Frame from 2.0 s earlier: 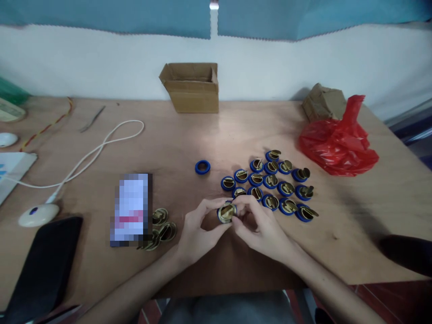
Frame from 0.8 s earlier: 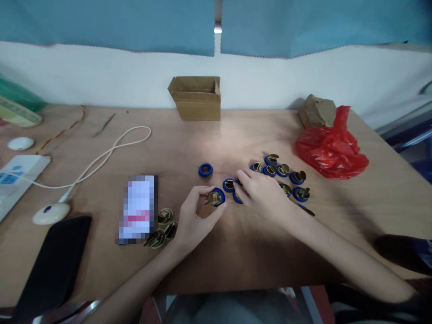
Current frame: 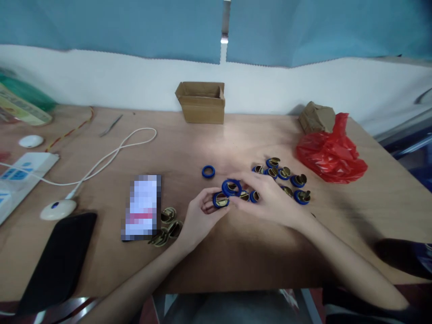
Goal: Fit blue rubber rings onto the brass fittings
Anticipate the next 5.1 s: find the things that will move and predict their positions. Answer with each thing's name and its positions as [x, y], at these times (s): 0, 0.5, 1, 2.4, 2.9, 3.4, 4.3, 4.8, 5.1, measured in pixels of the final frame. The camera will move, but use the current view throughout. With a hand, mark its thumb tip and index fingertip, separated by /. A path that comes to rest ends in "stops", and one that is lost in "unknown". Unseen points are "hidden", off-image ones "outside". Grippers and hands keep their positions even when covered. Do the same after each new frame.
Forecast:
brass fitting with hinged flap: [221, 200] [236, 216] [254, 211] hidden hidden hidden hidden hidden hidden
blue rubber ring: [220, 200] [234, 217] [254, 213] stops
brass fitting with hinged flap: [175, 229] [175, 229] [175, 229] [230, 206] [234, 205] [236, 203] [231, 202] [234, 209] [234, 213]
blue rubber ring: [232, 187] [270, 184] [264, 193] [239, 207] [236, 205] [235, 202] [231, 201] [234, 202] [235, 206]
left hand: [228, 207]/[223, 191] [236, 221]/[238, 209] [251, 224]/[252, 202] [236, 215]/[234, 198] [230, 211]/[236, 194] [231, 209]/[233, 192] [227, 202]/[227, 189] [227, 204]/[233, 197] [228, 205]/[233, 203]
right hand: [232, 196]/[226, 181] [265, 185]/[268, 184] [258, 190]/[262, 187] [239, 217]/[237, 196] [237, 214]/[236, 195] [237, 212]/[234, 193] [237, 215]/[237, 188] [244, 208]/[237, 198] [244, 208]/[237, 205]

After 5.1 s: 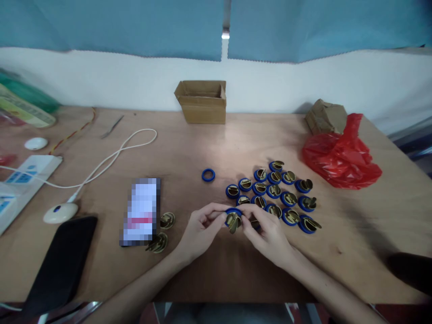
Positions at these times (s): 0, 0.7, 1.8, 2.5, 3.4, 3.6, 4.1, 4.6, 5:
brass fitting with hinged flap: [234, 221] [234, 212] [212, 207] [226, 208] stops
blue rubber ring: [234, 214] [235, 209] [216, 206] [227, 210] stops
brass fitting with hinged flap: [167, 221] [167, 221] [167, 221] [167, 221] [228, 212] [234, 216] [238, 210] [238, 211] [236, 216]
blue rubber ring: [209, 175] [209, 175] [209, 175] [222, 174] [247, 210] [237, 217] [237, 210] stops
left hand: [228, 213]/[233, 211] [231, 216]/[235, 202] [220, 212]/[218, 196] [213, 218]/[210, 196] [232, 217]/[229, 209] [232, 221]/[234, 208] [233, 215]/[234, 197] [232, 213]/[234, 199] [230, 211]/[234, 200]
right hand: [244, 217]/[236, 213] [245, 214]/[238, 201] [215, 178]/[210, 173] [220, 182]/[218, 170] [248, 218]/[245, 198] [240, 228]/[234, 210] [238, 220]/[235, 197] [248, 213]/[242, 198] [247, 216]/[240, 203]

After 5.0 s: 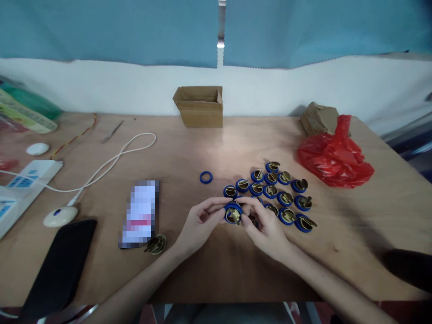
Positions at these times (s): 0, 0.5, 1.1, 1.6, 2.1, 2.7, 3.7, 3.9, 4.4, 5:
brass fitting with hinged flap: [233, 215] [235, 216] [235, 220] [234, 222] [234, 209] [225, 208] [182, 199] [183, 200] [179, 200] [179, 200]
blue rubber ring: [233, 212] [235, 212] [235, 213] [235, 215] [234, 209] [226, 210] [184, 200] [185, 201] [180, 202] [180, 202]
brass fitting with hinged flap: [157, 244] [157, 244] [157, 244] [157, 244] [157, 244] [157, 244] [164, 259] [166, 263] [210, 233] [213, 215]
left hand: [227, 211]/[231, 200] [230, 211]/[233, 202] [229, 212]/[235, 209] [229, 212]/[233, 213] [233, 219]/[233, 204] [227, 211]/[230, 201] [183, 201]/[184, 196] [185, 202]/[185, 194] [212, 243]/[206, 220] [220, 222]/[217, 210]
right hand: [243, 215]/[236, 203] [244, 214]/[237, 204] [244, 219]/[236, 203] [243, 218]/[233, 209] [244, 212]/[238, 197] [238, 218]/[232, 207] [165, 259]/[156, 250] [177, 263]/[167, 255] [220, 218]/[216, 211] [208, 180]/[205, 176]

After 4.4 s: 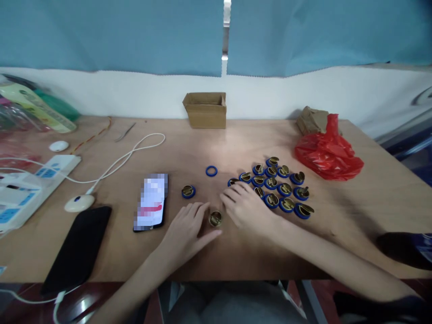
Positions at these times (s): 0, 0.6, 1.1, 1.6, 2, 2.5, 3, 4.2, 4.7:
brass fitting with hinged flap: hidden hidden hidden [252, 201] hidden hidden hidden [248, 210] [233, 210]
blue rubber ring: [252, 203] [252, 203] [252, 203] [252, 203] hidden hidden hidden [247, 211] [232, 207]
brass fitting with hinged flap: [215, 219] [219, 201] [237, 205] [232, 200] [234, 199] [235, 205] [236, 209] hidden [208, 188]
blue rubber ring: [211, 171] [212, 165] [236, 205] [232, 199] [234, 197] [235, 200] [236, 203] [209, 188] [208, 189]
left hand: [218, 227]/[212, 207] [225, 208]/[222, 198] [235, 211]/[237, 196] [227, 202]/[231, 189] [230, 204]/[233, 190] [230, 206]/[235, 193] [227, 204]/[235, 203] [212, 191]/[213, 180] [233, 220]/[236, 206]
right hand: [225, 205]/[221, 199] [214, 171]/[211, 168] [236, 214]/[229, 196] [247, 203]/[244, 188] [243, 203]/[238, 193] [245, 206]/[237, 194] [245, 205]/[236, 198] [250, 209]/[253, 215] [242, 216]/[238, 214]

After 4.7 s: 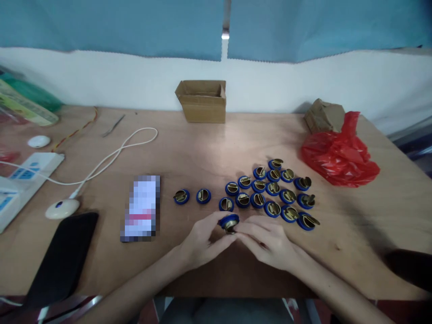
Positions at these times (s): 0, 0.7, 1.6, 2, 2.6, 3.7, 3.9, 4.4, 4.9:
brass fitting with hinged flap: [230, 224] [229, 220] [233, 213] [231, 215] [231, 215] [231, 208] [224, 214] [230, 217] [232, 220]
left hand: [230, 234]/[234, 218] [227, 229]/[231, 211] [224, 222]/[229, 214] [223, 223]/[224, 213] [223, 223]/[223, 218] [221, 223]/[229, 213] [220, 219]/[228, 214] [224, 216]/[230, 211] [230, 227]/[229, 213]
right hand: [240, 232]/[235, 230] [239, 225]/[234, 215] [241, 219]/[234, 216] [239, 224]/[232, 213] [238, 222]/[236, 211] [245, 232]/[232, 216] [239, 238]/[225, 230] [243, 228]/[235, 220] [241, 220]/[239, 219]

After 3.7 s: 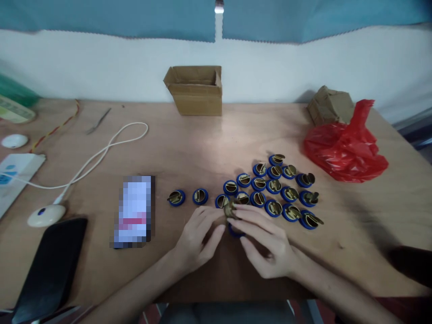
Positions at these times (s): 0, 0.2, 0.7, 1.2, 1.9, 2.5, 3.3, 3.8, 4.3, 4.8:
brass fitting with hinged flap: [229, 211] [223, 217] [229, 220] [231, 222] [231, 230] [231, 231] [232, 234] [232, 234] [231, 237] [230, 249]
left hand: [220, 226]/[228, 216] [218, 222]/[227, 216] [223, 219]/[229, 213] [229, 230]/[228, 216] [231, 235]/[237, 217] [232, 239]/[237, 218] [232, 238]/[236, 220] [232, 239]/[236, 222] [234, 250]/[235, 223] [228, 262]/[233, 232]
right hand: [246, 237]/[231, 223] [239, 243]/[224, 236] [243, 232]/[234, 225] [240, 223]/[239, 222] [241, 223]/[237, 217] [242, 225]/[238, 222] [238, 230]/[241, 233] [238, 238]/[251, 251] [242, 239]/[255, 256] [248, 253]/[262, 264]

